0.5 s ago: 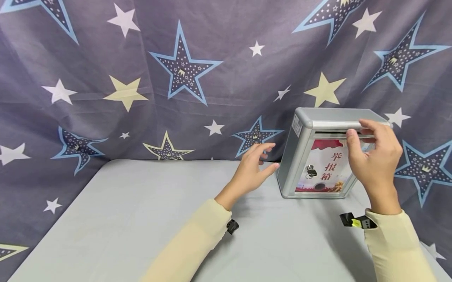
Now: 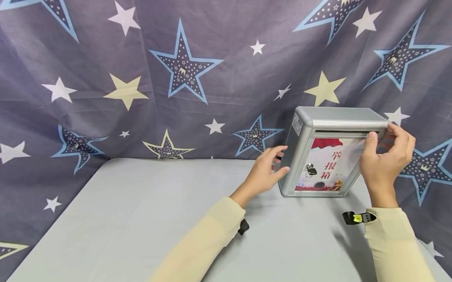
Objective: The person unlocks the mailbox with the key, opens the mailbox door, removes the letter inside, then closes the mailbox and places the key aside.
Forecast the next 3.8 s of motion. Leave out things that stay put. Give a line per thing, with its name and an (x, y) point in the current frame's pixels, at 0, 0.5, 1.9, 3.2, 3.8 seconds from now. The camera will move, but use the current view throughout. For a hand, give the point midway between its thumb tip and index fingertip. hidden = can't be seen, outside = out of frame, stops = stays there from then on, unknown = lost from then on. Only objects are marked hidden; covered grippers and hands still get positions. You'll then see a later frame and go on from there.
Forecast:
silver metal mailbox: (330, 153) (330, 153) (332, 153) (318, 139) (291, 131)
small black-headed keys: (311, 170) (311, 170) (311, 170) (290, 158) (263, 151)
left hand: (282, 158) (289, 156) (290, 154) (269, 141) (243, 135)
right hand: (374, 128) (379, 133) (369, 135) (356, 125) (328, 118)

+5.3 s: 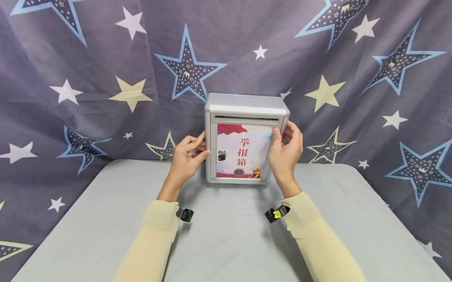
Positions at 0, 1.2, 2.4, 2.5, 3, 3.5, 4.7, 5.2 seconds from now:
right hand: (274, 125) (269, 133) (256, 138) (251, 140) (232, 150) (220, 157) (212, 163) (212, 163)

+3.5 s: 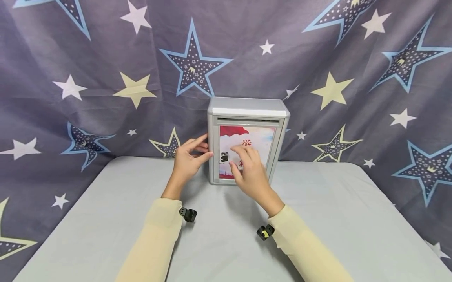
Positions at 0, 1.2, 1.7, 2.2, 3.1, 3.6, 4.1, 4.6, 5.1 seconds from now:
right hand: (225, 154) (217, 161) stops

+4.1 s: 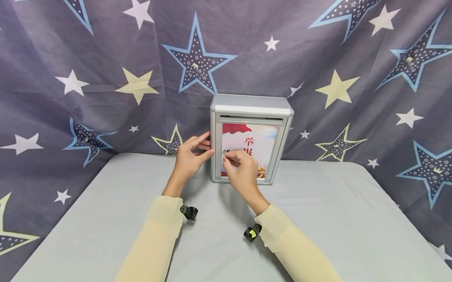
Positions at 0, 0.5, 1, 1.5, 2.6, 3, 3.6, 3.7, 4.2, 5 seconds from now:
small black-headed keys: (225, 156) (225, 155) (225, 156) (227, 159) (236, 173) (243, 178) (255, 187) (258, 188) (271, 192) (296, 195)
right hand: (220, 156) (220, 156) (220, 158) (222, 162) (233, 178) (241, 183) (255, 190) (258, 192) (272, 195) (294, 194)

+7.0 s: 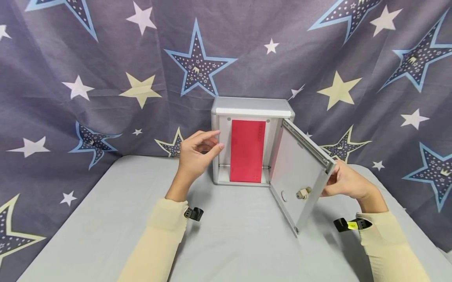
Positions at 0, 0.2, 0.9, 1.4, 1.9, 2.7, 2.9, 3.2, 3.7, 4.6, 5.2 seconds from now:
left hand: (216, 139) (226, 144) (240, 149) (241, 156) (239, 158) (235, 154) (234, 154) (232, 153) (232, 150) (235, 150) (228, 154)

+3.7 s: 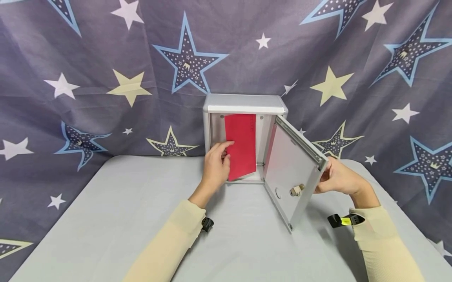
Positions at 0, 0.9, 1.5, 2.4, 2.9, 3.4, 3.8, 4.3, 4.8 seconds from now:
red envelope: (241, 146) (246, 149) (237, 156) (211, 152) (184, 145) (173, 150) (176, 157) (176, 168) (177, 175)
left hand: (225, 148) (228, 148) (221, 152) (190, 150) (162, 145) (153, 149) (156, 155) (159, 161) (160, 168)

